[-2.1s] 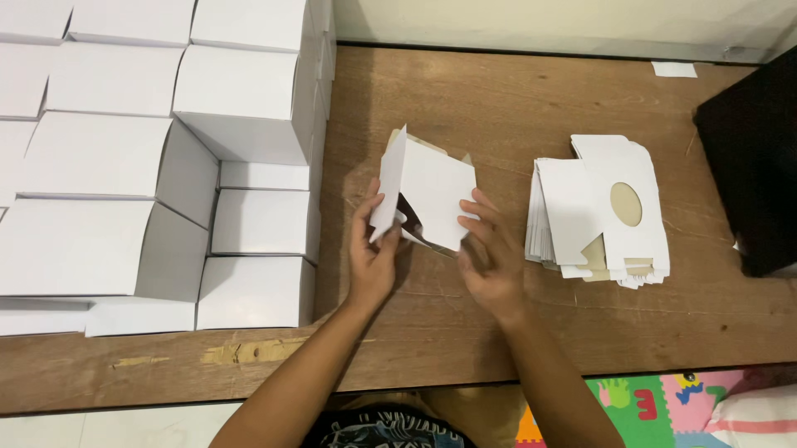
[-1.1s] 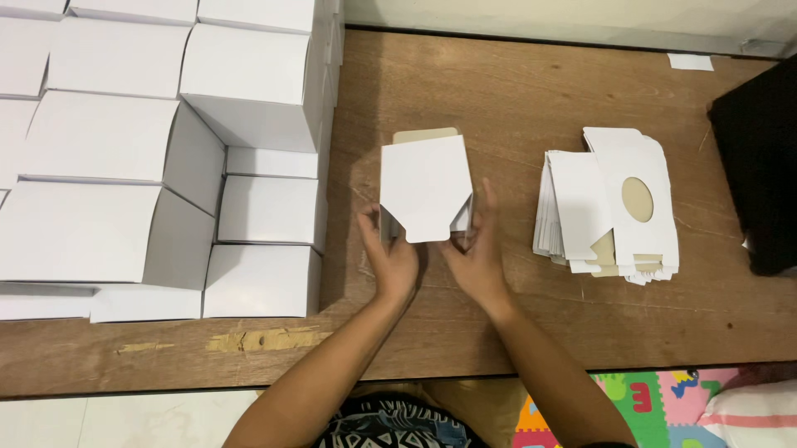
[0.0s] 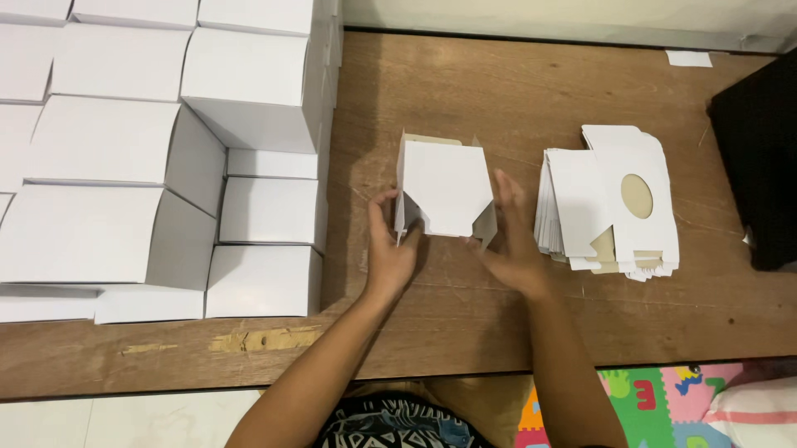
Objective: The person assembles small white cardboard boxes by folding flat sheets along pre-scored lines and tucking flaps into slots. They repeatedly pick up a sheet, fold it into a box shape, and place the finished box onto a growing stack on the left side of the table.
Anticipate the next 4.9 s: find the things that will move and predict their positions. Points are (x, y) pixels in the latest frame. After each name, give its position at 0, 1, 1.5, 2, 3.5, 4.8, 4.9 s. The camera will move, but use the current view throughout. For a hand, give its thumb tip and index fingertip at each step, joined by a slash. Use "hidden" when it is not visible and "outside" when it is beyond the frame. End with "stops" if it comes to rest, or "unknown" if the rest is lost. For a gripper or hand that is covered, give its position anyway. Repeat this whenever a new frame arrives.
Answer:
white cardboard box with oval window: (446, 189) (440, 184) (448, 185) (454, 183) (437, 175) (420, 173) (414, 169)
left hand: (418, 223)/(395, 194) (438, 229)/(402, 193) (445, 227)/(406, 178) (456, 239)/(424, 190) (450, 226)/(429, 189) (439, 222)/(430, 197) (430, 216)/(430, 193)
right hand: (469, 240)/(503, 168) (479, 263)/(481, 198) (476, 226)/(517, 193) (461, 210)/(573, 176) (475, 210)/(449, 229) (451, 218)/(461, 195) (465, 217)/(492, 175)

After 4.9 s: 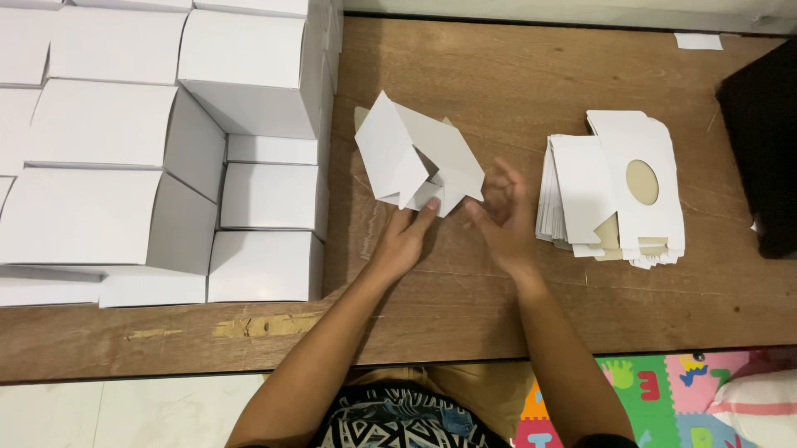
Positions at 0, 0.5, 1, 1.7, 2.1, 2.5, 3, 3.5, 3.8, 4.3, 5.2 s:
white cardboard box with oval window: (417, 156) (449, 197) (444, 174) (497, 162) (485, 152) (459, 146) (466, 144) (473, 147) (488, 149) (499, 152) (479, 168)
left hand: (433, 202)/(433, 180) (431, 229)/(440, 207) (501, 213)/(467, 209) (466, 195)/(449, 164) (452, 194)/(439, 177) (443, 189)/(431, 187) (458, 194)/(434, 195) (446, 200)/(425, 195) (442, 199)/(428, 189) (449, 201)/(437, 195) (476, 202)/(438, 194)
right hand: (469, 203)/(496, 161) (504, 234)/(494, 190) (477, 219)/(486, 188) (487, 208)/(492, 205) (487, 202)/(483, 197) (466, 203)/(524, 168) (463, 202)/(497, 173) (483, 206)/(502, 163) (491, 197)/(491, 191) (485, 199)/(487, 187) (483, 203)/(485, 199)

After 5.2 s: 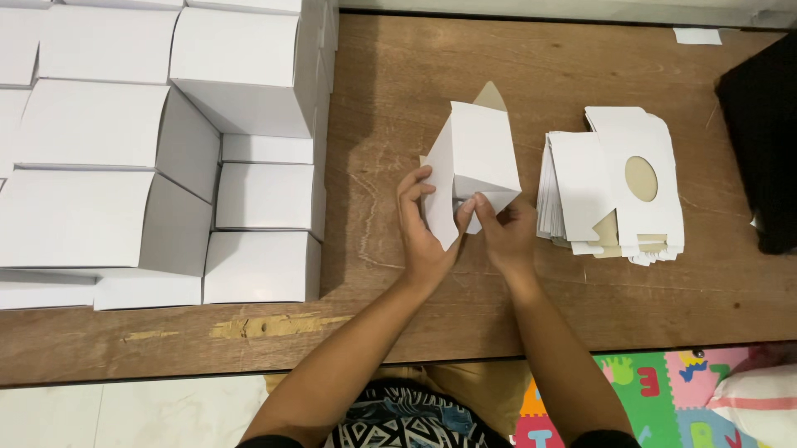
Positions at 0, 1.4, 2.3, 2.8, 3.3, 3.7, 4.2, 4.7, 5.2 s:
white cardboard box with oval window: (473, 164) (470, 160) (448, 170) (462, 161) (463, 158) (465, 151) (472, 150) (469, 168) (472, 168)
left hand: (470, 199)/(432, 191) (448, 205)/(447, 184) (450, 196)/(462, 170) (469, 208)/(451, 172) (464, 210)/(444, 165) (458, 205)/(436, 168) (469, 209)/(438, 179) (461, 211)/(461, 200) (462, 207)/(457, 205)
right hand: (478, 200)/(480, 195) (478, 186)/(562, 158) (483, 234)/(487, 179) (483, 217)/(509, 182) (488, 198)/(508, 176) (476, 201)/(512, 166) (510, 189)/(513, 167) (464, 210)/(463, 203) (503, 221)/(477, 223)

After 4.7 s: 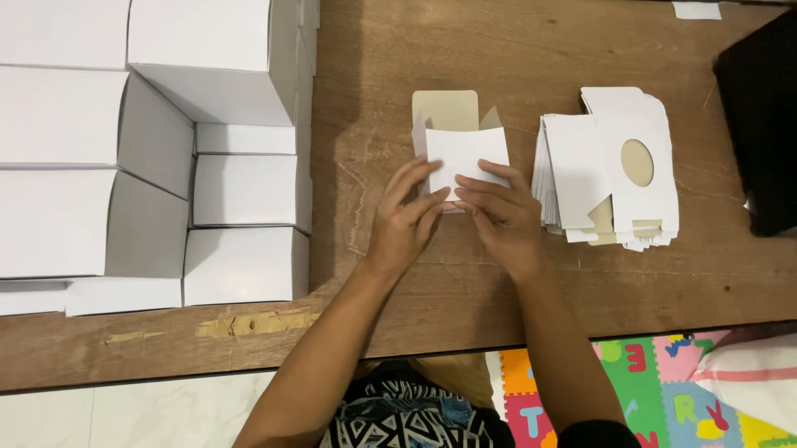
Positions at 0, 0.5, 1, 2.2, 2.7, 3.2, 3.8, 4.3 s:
white cardboard box with oval window: (461, 157) (465, 157) (483, 163) (475, 158) (469, 157) (466, 159) (450, 154) (461, 161)
left hand: (453, 202)/(452, 191) (454, 198)/(448, 196) (441, 193)/(430, 191) (451, 198)/(464, 179) (460, 202)/(458, 190) (463, 201)/(445, 214) (451, 201)/(437, 216) (471, 215)/(460, 219)
right hand: (456, 201)/(455, 193) (496, 212)/(469, 214) (499, 194)/(573, 131) (480, 203)/(523, 155) (472, 202)/(471, 190) (466, 196)/(465, 194) (522, 195)/(519, 185) (498, 205)/(502, 200)

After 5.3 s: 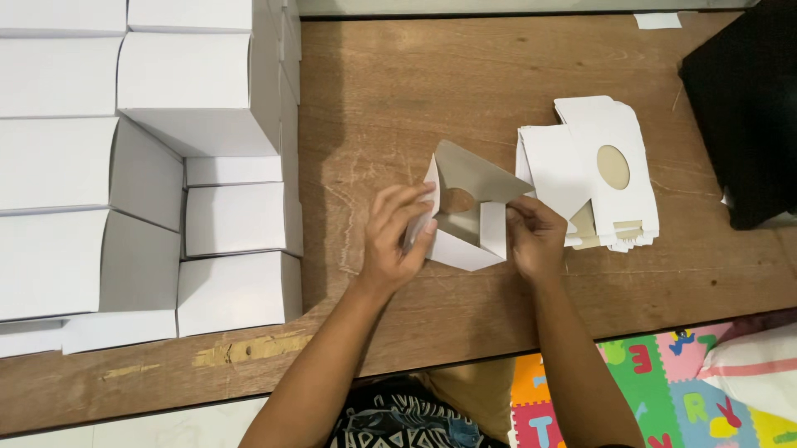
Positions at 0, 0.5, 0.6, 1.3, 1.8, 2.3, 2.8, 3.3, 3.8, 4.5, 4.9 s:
left hand: (435, 221)/(436, 206) (445, 235)/(445, 218) (446, 240)/(446, 223) (469, 269)/(468, 242) (461, 252)/(462, 243) (461, 242)/(464, 239) (460, 238)/(464, 244) (463, 243)/(462, 236) (487, 277)/(468, 231) (460, 266)/(447, 242) (460, 260)/(449, 229)
right hand: (509, 211)/(509, 201) (514, 210)/(508, 195) (527, 204)/(518, 191) (511, 182)/(505, 179) (514, 187)/(518, 165) (472, 247)/(476, 243) (478, 242)/(491, 245) (473, 244)/(470, 239) (498, 204)/(509, 191) (471, 222)/(501, 181) (476, 224)/(484, 190)

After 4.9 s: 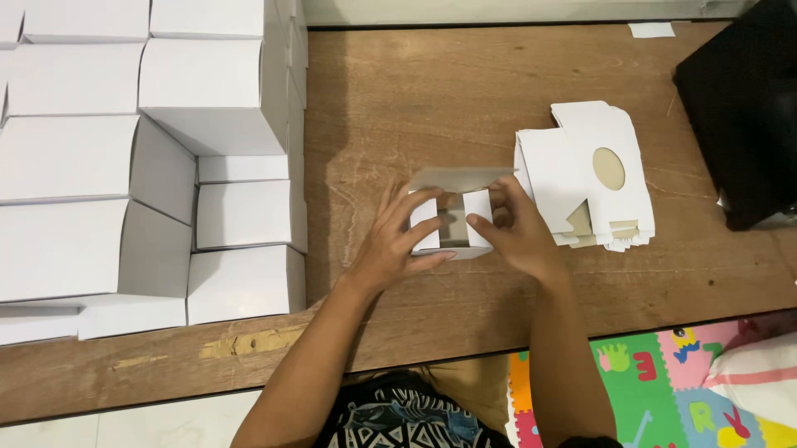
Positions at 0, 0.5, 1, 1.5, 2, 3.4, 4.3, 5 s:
white cardboard box with oval window: (453, 219) (455, 222) (448, 224) (449, 220) (449, 219) (445, 222) (446, 219) (223, 195)
left hand: (457, 254)/(445, 225) (451, 251)/(432, 227) (440, 275)/(403, 194) (441, 249)/(436, 205) (445, 248)/(426, 195) (447, 249)/(422, 180) (423, 226)/(440, 207) (245, 248)/(217, 229)
right hand: (472, 221)/(480, 189) (485, 231)/(491, 187) (466, 270)/(477, 212) (454, 252)/(454, 213) (457, 241)/(453, 218) (453, 248)/(448, 239) (451, 253)/(455, 228) (262, 228)/(246, 191)

